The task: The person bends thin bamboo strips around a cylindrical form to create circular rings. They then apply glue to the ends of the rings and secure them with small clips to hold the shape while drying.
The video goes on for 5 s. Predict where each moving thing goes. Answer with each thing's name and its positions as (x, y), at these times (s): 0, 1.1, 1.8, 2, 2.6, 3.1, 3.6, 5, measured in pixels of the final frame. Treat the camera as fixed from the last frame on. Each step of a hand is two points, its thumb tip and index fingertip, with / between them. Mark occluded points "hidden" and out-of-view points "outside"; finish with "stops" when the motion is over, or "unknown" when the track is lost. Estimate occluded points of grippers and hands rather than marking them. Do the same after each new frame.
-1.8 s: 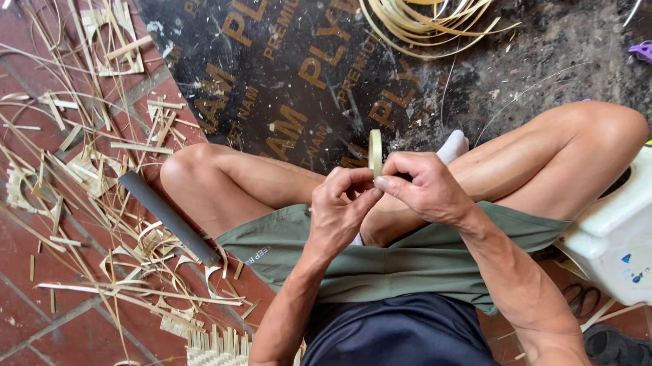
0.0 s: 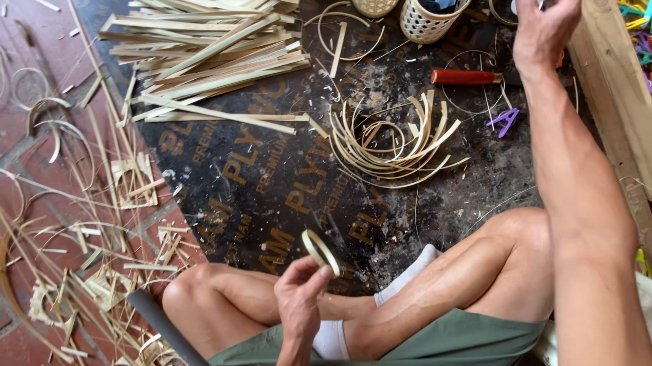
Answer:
bamboo strip ring: (321, 253) (334, 248) (338, 250) (341, 248) (306, 257) (305, 239) (308, 239) (265, 254)
glue bottle with red cap: hidden (337, 337) (329, 342) (348, 312) (352, 182) (357, 190) (346, 178) (346, 178)
purple plastic clip: (503, 121) (503, 121) (503, 121) (503, 121) (503, 121) (503, 121) (499, 108) (337, 209)
left hand: (326, 269)/(322, 258) (355, 277)/(349, 261) (358, 278)/(352, 261) (356, 277)/(351, 261) (316, 282)/(307, 268) (311, 262)/(301, 247) (317, 261)/(309, 248) (283, 276)/(275, 261)

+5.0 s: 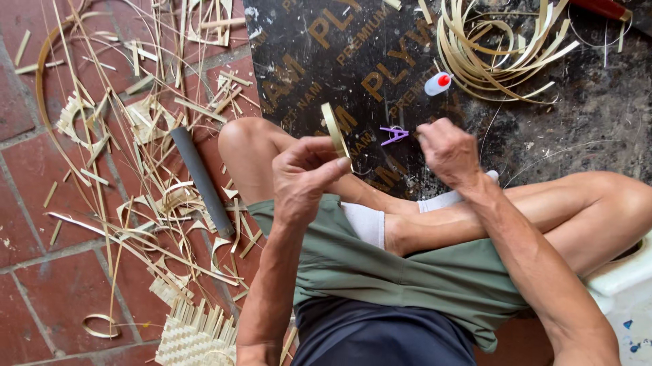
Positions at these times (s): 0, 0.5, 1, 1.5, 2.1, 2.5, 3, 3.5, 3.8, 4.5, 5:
bamboo strip ring: (336, 135) (361, 137) (386, 144) (388, 147) (396, 162) (407, 187) (398, 187) (384, 163) (314, 54) (308, 29) outside
purple plastic clip: (394, 134) (424, 137) (419, 161) (418, 167) (419, 131) (400, 143) (395, 140) (373, 125) (360, 90) (334, 15) outside
left hand: (348, 163)/(342, 146) (375, 170)/(370, 153) (396, 179)/(393, 159) (398, 182)/(395, 163) (399, 171)/(390, 147) (403, 164)/(407, 152) (390, 164)/(397, 149) (369, 139)/(372, 135) (295, 29)/(291, 39) (297, 7)/(290, 3) (319, 117)/(320, 110)
right hand: (421, 136)/(421, 128) (430, 136)/(425, 115) (438, 164)/(437, 143) (435, 171)/(435, 144) (421, 170)/(430, 160) (427, 165)/(431, 155) (416, 158)/(428, 173) (396, 144)/(406, 136) (471, 128)/(475, 115) (461, 138)/(462, 132) (484, 61)/(490, 63)

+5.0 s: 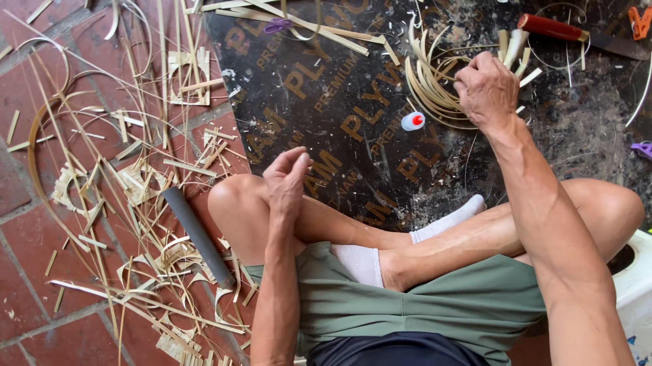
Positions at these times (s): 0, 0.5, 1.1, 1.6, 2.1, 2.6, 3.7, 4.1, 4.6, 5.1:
bamboo strip ring: hidden (408, 175) (402, 228) (403, 249) (401, 258) (401, 262) (387, 243) (372, 259) (387, 187) (394, 192)
left hand: (303, 153)/(304, 146) (327, 148)/(330, 132) (330, 197)/(326, 179) (381, 246)/(385, 230) (389, 267)/(389, 253) (393, 273)/(393, 258) (385, 252)/(378, 232) (373, 266)/(363, 243) (387, 225)/(370, 212) (398, 224)/(392, 208)
right hand: (455, 82)/(461, 83) (426, 169)/(425, 169) (459, 194)/(463, 176) (427, 248)/(424, 241) (421, 263)/(415, 254) (421, 267)/(414, 257) (393, 251)/(393, 247) (388, 280)/(391, 269) (423, 208)/(428, 194) (405, 215)/(417, 206)

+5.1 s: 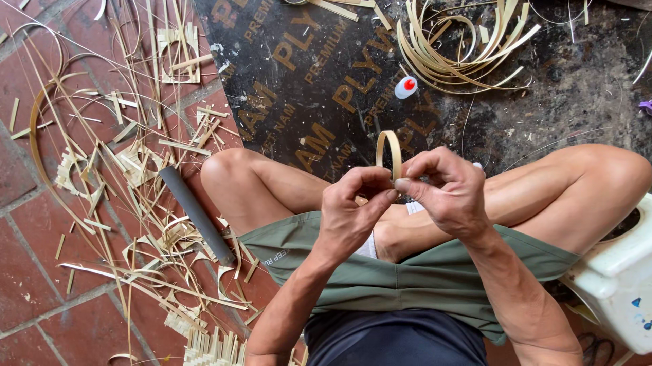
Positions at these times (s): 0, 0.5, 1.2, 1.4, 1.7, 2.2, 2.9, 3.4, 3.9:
bamboo strip ring: (388, 161) (375, 161) (356, 167) (353, 164) (339, 160) (355, 161) (361, 166) (362, 165) (341, 174)
glue bottle with red cap: (405, 87) (405, 87) (410, 84) (410, 84) (420, 102) (430, 178) (423, 181) (436, 142) (376, 120)
left hand: (393, 193)/(387, 177) (381, 186)/(382, 172) (340, 188)/(339, 175) (343, 188)/(342, 174) (350, 185)/(347, 168) (370, 187)/(367, 168) (376, 190)/(373, 172) (367, 185)/(365, 168) (341, 195)/(335, 177)
right hand: (401, 184)/(412, 174) (400, 170)/(404, 159) (400, 103)/(414, 74) (402, 94)/(413, 79) (410, 113)/(422, 97) (431, 188)/(422, 157) (437, 198)/(419, 162) (431, 158)/(431, 121) (388, 128)/(392, 105)

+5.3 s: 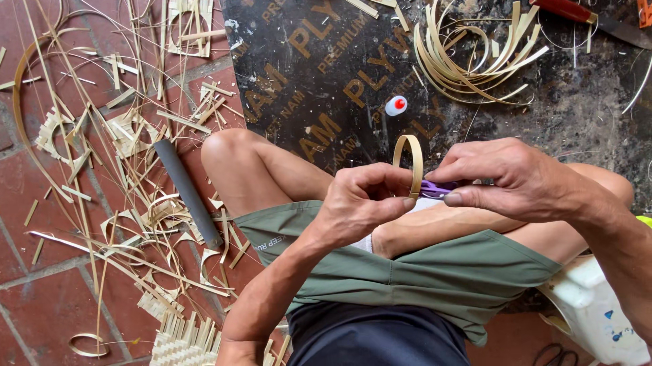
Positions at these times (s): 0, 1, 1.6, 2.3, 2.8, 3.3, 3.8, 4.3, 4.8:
bamboo strip ring: (407, 166) (388, 146) (395, 195) (387, 190) (378, 172) (323, 91) (269, 15) (274, 8) (292, 34)
purple plastic clip: (436, 190) (405, 142) (397, 145) (389, 145) (374, 132) (293, 46) outside (278, 11) (322, 33)
left hand: (407, 200)/(416, 182) (388, 165)/(382, 148) (392, 167)/(399, 148) (382, 162)/(380, 159) (372, 154)/(371, 156) (310, 75)/(302, 70) (247, 4)/(245, 8) outside (299, 43)/(304, 46)
right hand: (455, 200)/(436, 180) (418, 179)/(439, 158) (412, 174)/(413, 164) (408, 159)/(420, 176) (390, 149)/(404, 158) (387, 101)/(386, 95) (390, 159)/(389, 153) (376, 168)/(377, 163) (379, 118)/(386, 98)

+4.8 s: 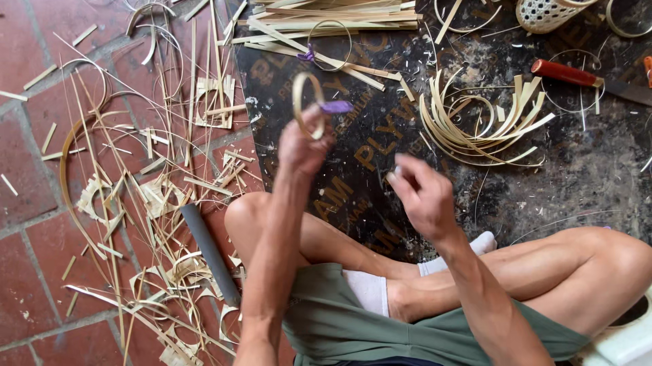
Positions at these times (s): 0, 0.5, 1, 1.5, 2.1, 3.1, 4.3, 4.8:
bamboo strip ring: (308, 106) (359, 122) (378, 83) (390, 54) (390, 54) (390, 54) hidden hidden
thin bamboo strip: hidden hidden hidden hidden (473, 141) (499, 222) (424, 297) (424, 301)
purple plastic clip: (335, 107) (372, 123) (414, 69) (418, 43) (418, 43) (418, 43) hidden hidden
left hand: (314, 108)/(319, 111) (353, 129)/(359, 124) (354, 130)/(361, 125) (355, 133)/(359, 129) (336, 150)/(340, 146) (387, 237)/(403, 237) (413, 307)/(416, 289) (413, 310)/(414, 293)
right hand: (391, 180)/(398, 161) (366, 124)/(371, 112) (405, 70)/(411, 69) (476, 68)/(475, 73) (464, 149)/(472, 155) (523, 205)/(602, 201) (450, 306)/(441, 294) (445, 310)/(441, 297)

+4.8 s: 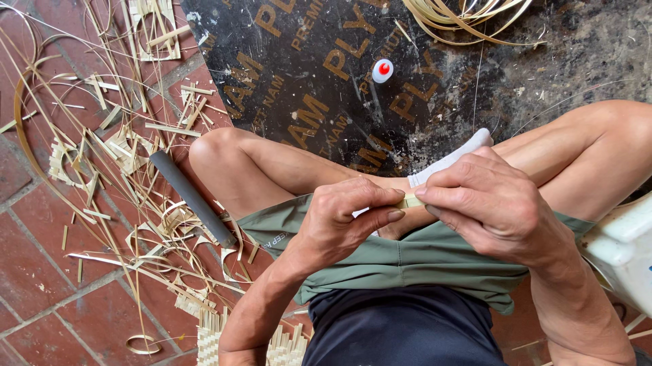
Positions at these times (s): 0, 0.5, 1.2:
thin bamboo strip: (410, 200) (402, 176) (406, 162)
right hand: (433, 206)/(426, 190) (421, 199)/(420, 183) (410, 194)/(419, 188)

